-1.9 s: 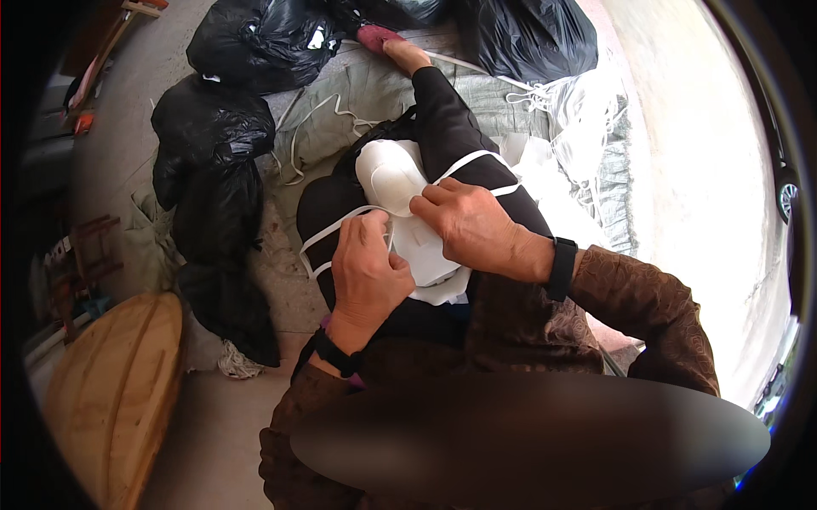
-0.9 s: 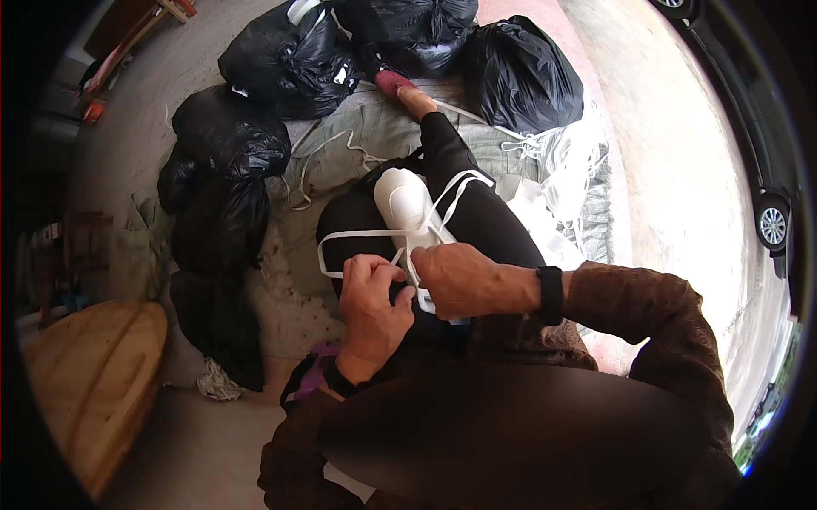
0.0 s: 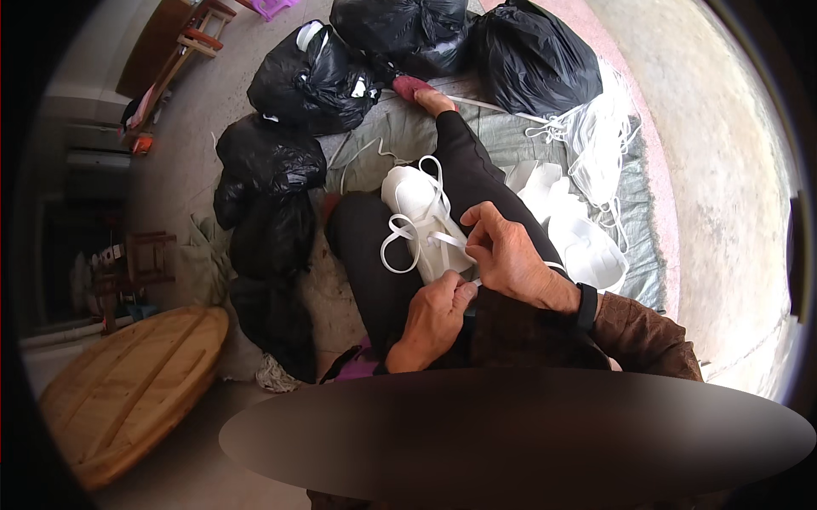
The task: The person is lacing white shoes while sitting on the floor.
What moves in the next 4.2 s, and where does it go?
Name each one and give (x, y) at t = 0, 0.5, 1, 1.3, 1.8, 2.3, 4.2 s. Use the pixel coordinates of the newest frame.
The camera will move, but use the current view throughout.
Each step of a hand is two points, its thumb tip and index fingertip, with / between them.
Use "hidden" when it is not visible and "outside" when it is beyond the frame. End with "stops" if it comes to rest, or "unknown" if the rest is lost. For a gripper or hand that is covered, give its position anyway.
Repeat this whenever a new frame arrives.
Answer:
white shoe: (426, 227) (430, 237) stops
white shoelace: (421, 229) (415, 235) (420, 242) (421, 250) (415, 247) (402, 243) (414, 242)
left hand: (470, 284)/(462, 292) (425, 274)/(423, 282) (256, 313)/(263, 323) (373, 259)/(361, 248) (407, 261)/(396, 261) (258, 315)/(262, 333) (412, 265)/(402, 259)
right hand: (473, 250)/(475, 241) (458, 248)/(457, 243) (622, 135)/(621, 137) (474, 213)/(480, 201) (435, 231)/(425, 222) (449, 253)/(439, 242) (440, 234)/(440, 227)

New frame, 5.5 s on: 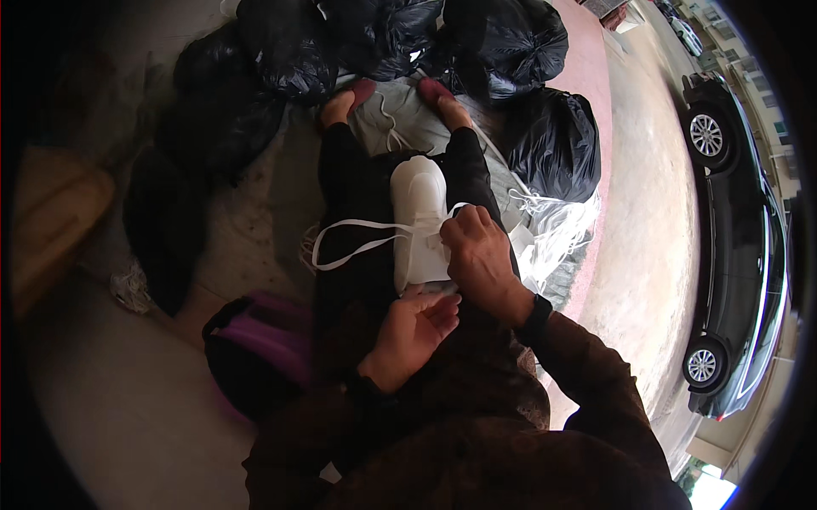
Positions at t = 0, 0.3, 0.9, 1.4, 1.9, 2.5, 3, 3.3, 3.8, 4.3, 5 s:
white shoe: (421, 226) (421, 224) (420, 221) (422, 226) (417, 229) (429, 231) (425, 234) (421, 231) (437, 230) (429, 227) (426, 221)
white shoelace: (401, 229) (401, 228) (405, 226) (412, 236) (407, 237) (432, 244) (430, 241) (423, 238) (394, 246) (423, 233) (422, 228)
left hand: (442, 292)/(442, 285) (417, 267)/(429, 277) (417, 267)/(439, 278) (294, 348)/(290, 356) (387, 245)/(394, 224) (408, 234)/(419, 218) (411, 239)/(415, 234) (393, 234)/(394, 231) (153, 186)/(165, 187) (406, 234)/(407, 232) (415, 240)/(417, 223)
right hand: (455, 247)/(448, 236) (444, 245)/(445, 241) (433, 253)/(429, 243) (433, 247)/(439, 236) (427, 276)/(437, 253) (580, 279)/(590, 259) (446, 265)/(448, 249) (450, 249)/(459, 243) (461, 276)/(461, 282) (439, 270)/(434, 279) (431, 272)/(424, 277)

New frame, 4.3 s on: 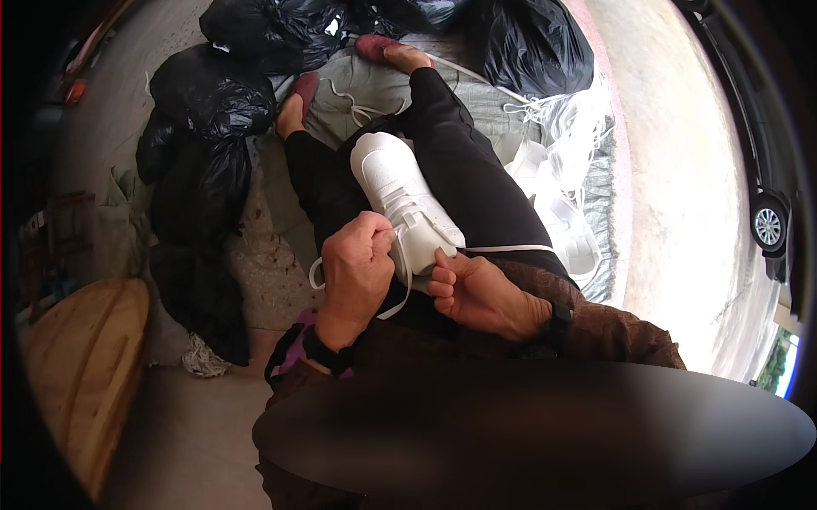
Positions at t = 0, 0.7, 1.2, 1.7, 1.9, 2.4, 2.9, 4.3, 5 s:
white shoelace: (400, 219) (404, 208) (413, 210) (407, 220) (424, 211) (413, 219) (405, 219) (414, 210) (411, 214)
left hand: (382, 229)/(382, 226) (403, 223)/(396, 206) (415, 227)/(394, 204) (403, 243)/(375, 213) (411, 283)/(379, 251) (195, 314)/(199, 320) (391, 250)/(396, 251) (402, 232)/(396, 236) (383, 234)/(379, 240)
right hand: (440, 246)/(437, 257) (431, 251)/(426, 259) (438, 202)/(441, 195) (457, 176)/(461, 167) (640, 73)/(636, 74) (457, 216)/(471, 215) (435, 191)/(439, 187) (444, 211)/(443, 202) (423, 208)/(423, 192)

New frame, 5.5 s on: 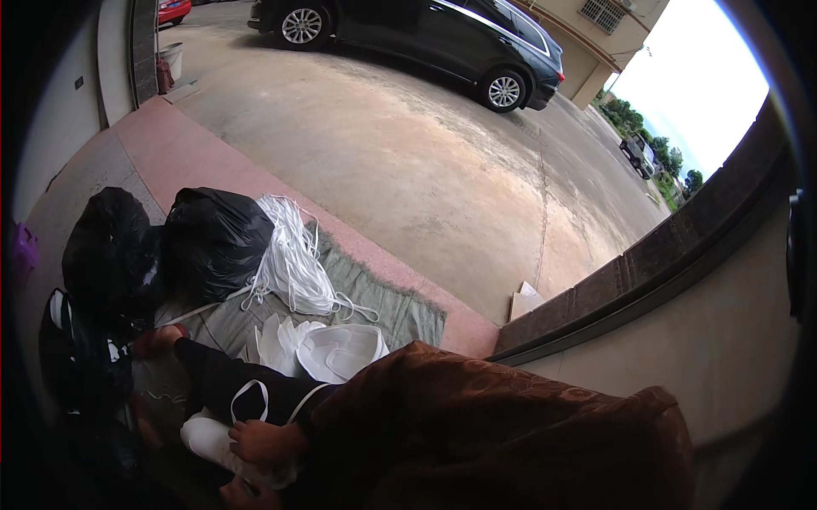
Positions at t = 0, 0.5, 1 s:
white shoelace: (249, 408) (235, 416) (223, 431)
left hand: (247, 475)/(242, 477) (246, 476)/(229, 472) (248, 475)/(221, 472)
right hand: (254, 455)/(239, 442) (250, 456)/(241, 451) (257, 475)/(250, 472)

